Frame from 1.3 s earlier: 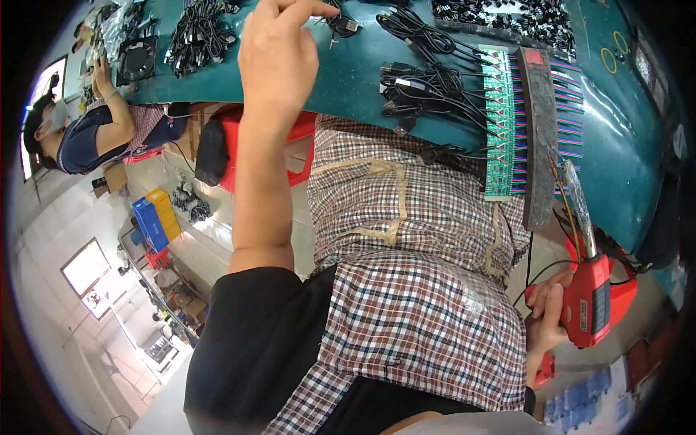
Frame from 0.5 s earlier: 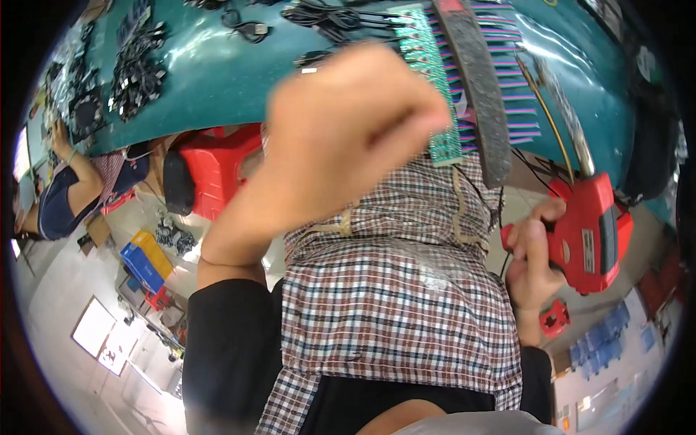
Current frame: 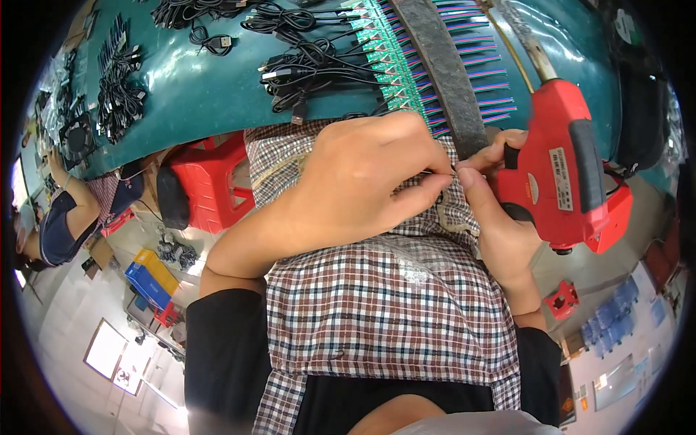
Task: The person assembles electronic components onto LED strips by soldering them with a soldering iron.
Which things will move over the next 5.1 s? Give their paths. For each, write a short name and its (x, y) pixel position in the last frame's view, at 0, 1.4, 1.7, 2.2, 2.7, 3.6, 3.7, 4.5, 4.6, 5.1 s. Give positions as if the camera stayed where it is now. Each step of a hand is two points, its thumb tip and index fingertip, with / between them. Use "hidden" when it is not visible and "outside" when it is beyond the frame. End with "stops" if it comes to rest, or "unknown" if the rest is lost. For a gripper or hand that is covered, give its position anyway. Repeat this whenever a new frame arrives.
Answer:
red soldering gun: (560, 152) (548, 239) (539, 234) (548, 236) (549, 237) (540, 238) (540, 238) (557, 241) (561, 239) (577, 228)
left hand: (433, 180)/(437, 168) (394, 115)/(396, 106) (396, 114)/(399, 103) (398, 112)/(392, 108) (400, 114)/(392, 108) (400, 118)/(394, 118) (400, 118)/(394, 118) (399, 118)/(394, 116) (402, 119)/(398, 116) (218, 40)/(224, 28)
right hand: (458, 183)/(491, 138) (498, 250)/(510, 225) (496, 243)/(498, 239) (498, 244)/(505, 235) (500, 247)/(508, 237) (498, 251)/(503, 242) (498, 250)/(503, 242) (505, 249)/(511, 236) (511, 247)/(517, 233) (534, 229)/(539, 218)

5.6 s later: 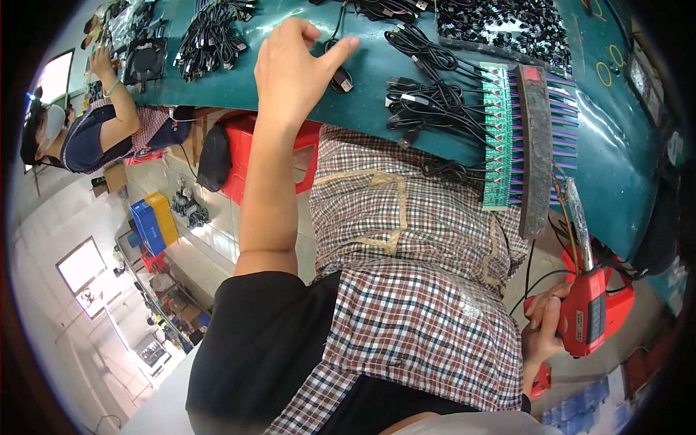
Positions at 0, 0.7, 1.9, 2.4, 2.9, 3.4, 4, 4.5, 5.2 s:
red soldering gun: (584, 304) (584, 302) (551, 313) (551, 311) (556, 315) (554, 315) (555, 315) (549, 314) (557, 321)
coiled black USB cable: (338, 72) (361, 100) hidden hidden hidden hidden hidden hidden hidden
left hand: (343, 41)/(314, 45) (406, 81)/(402, 75) (479, 190)/(473, 189) (481, 184)/(478, 189) (481, 184)/(478, 188) (480, 186)/(479, 190) stops
right hand: (552, 297)/(557, 289) (546, 291)/(553, 281) (511, 312)/(518, 300) (510, 311)/(514, 306) (515, 312)/(522, 304) (513, 316)/(518, 309) (514, 316)/(518, 310) (511, 315)/(515, 309) (517, 314)/(519, 311)

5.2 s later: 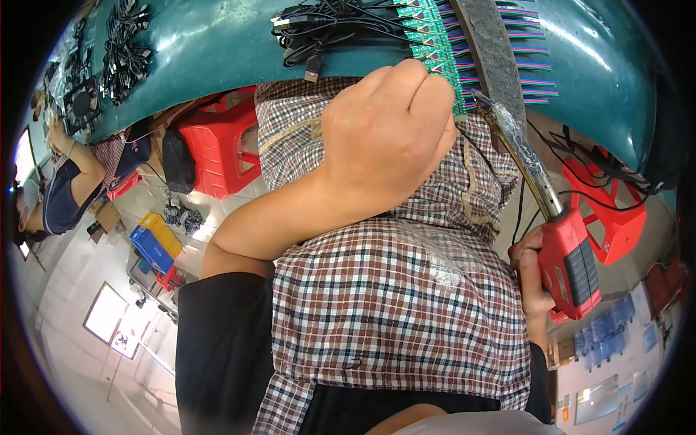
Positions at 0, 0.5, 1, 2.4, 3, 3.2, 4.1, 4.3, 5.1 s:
red soldering gun: (569, 254) (589, 253) (587, 250) (603, 158) (602, 154) (604, 154) (589, 253) (565, 253) (558, 248)
coiled black USB cable: hidden hidden hidden (418, 136) (420, 157) (417, 152) (423, 127) hidden hidden
left hand: (429, 106)/(430, 113) (437, 111)/(436, 104) outside (467, 151)/(459, 136) (448, 155)/(445, 146) (452, 150)/(445, 142) (437, 121)/(423, 117) (436, 121)/(422, 118) (436, 113)/(423, 115)
right hand: (520, 251)/(522, 246) (558, 239)/(562, 238) (556, 238)/(567, 229) (484, 175)/(535, 117) (480, 169)/(533, 120) (485, 161)/(543, 119) (530, 250)/(549, 220) (514, 251)/(522, 239) (517, 248)/(521, 245)

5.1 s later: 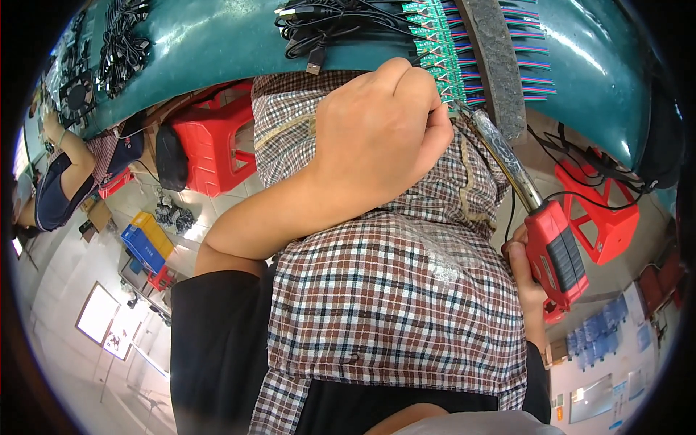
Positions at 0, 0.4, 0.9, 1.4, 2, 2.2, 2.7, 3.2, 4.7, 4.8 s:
red soldering gun: (554, 245) (559, 252) (557, 252) (555, 250) (565, 255) (570, 255) (609, 217) (564, 54) (628, 164) (625, 164)
dark metal weight bar: (498, 50) (498, 50) (498, 50) (498, 50) (498, 50) (498, 50) (498, 50) (498, 50) (573, 88) (575, 89)
green circuit board panel with colored wires: (440, 46) (440, 46) (440, 46) (440, 46) (440, 46) (440, 46) (440, 46) (440, 46) outside outside
left hand: (435, 107)/(423, 108) (434, 108)/(424, 110) (438, 110)/(427, 111) (439, 110)/(426, 112) (438, 109)/(429, 110) (439, 110)/(430, 112) (436, 113)/(428, 109) outside outside/(110, 15) unknown
right hand: (512, 245)/(516, 241) (513, 250)/(519, 245) (509, 256)/(513, 240) (507, 253)/(513, 248) (515, 253)/(525, 248) (522, 249)/(530, 245) (564, 201)/(573, 181) (501, 78)/(566, 52) (558, 118)/(605, 115) (554, 118)/(601, 113)

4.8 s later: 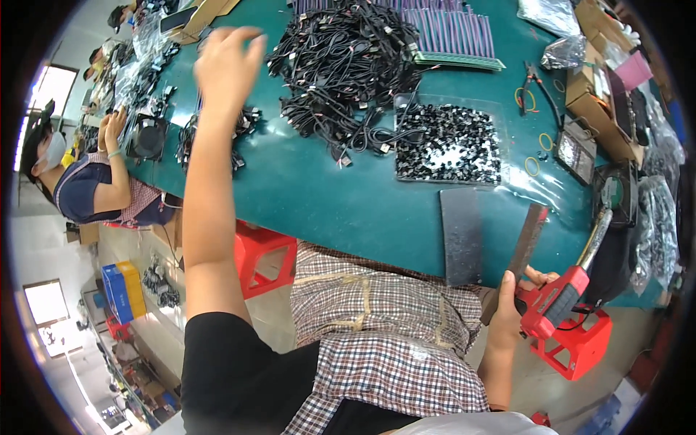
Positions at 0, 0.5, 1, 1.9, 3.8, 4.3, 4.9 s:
red soldering gun: (557, 298) (539, 311) (562, 323) (539, 240) (509, 236) (568, 269) (572, 324)
dark metal weight bar: (520, 259) (513, 268) (540, 264) (488, 241) (476, 232) (476, 246) (476, 246)
green circuit board panel with colored wires: (458, 59) (464, 60) (493, 95) (447, 246) (445, 243) stops
left hand: (264, 44)/(257, 40) (451, 62)/(447, 62) (499, 107)/(496, 96) (450, 243)/(450, 232) (441, 234)/(436, 226) (419, 155)/(415, 147) (426, 140)/(421, 137)
right hand: (504, 281)/(539, 270) (492, 286)/(548, 283) (516, 281)/(559, 283) (481, 251)/(524, 233) (470, 252)/(511, 234) (507, 269)/(534, 253) (520, 316)/(546, 299)

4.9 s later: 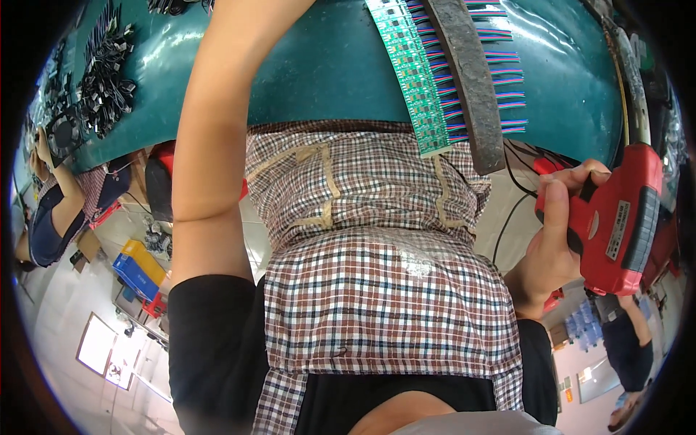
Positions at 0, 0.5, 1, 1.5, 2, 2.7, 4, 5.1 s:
red soldering gun: (623, 212) (598, 190) (591, 181) (602, 170) (597, 161) (565, 201) (575, 177) (582, 180)
left hand: outside (443, 122)/(437, 96) (457, 200)/(458, 177) (450, 186)/(461, 171) (376, 51)/(377, 40) (362, 38)/(363, 27) (382, 23)/(375, 16) (375, 5)/(371, 4)
right hand: (551, 182)/(587, 162) (500, 195)/(548, 154) (471, 195)/(526, 143) (484, 197)/(529, 139) (527, 180)/(542, 122) (493, 210)/(503, 186) (507, 191)/(519, 186) (513, 189)/(519, 187)

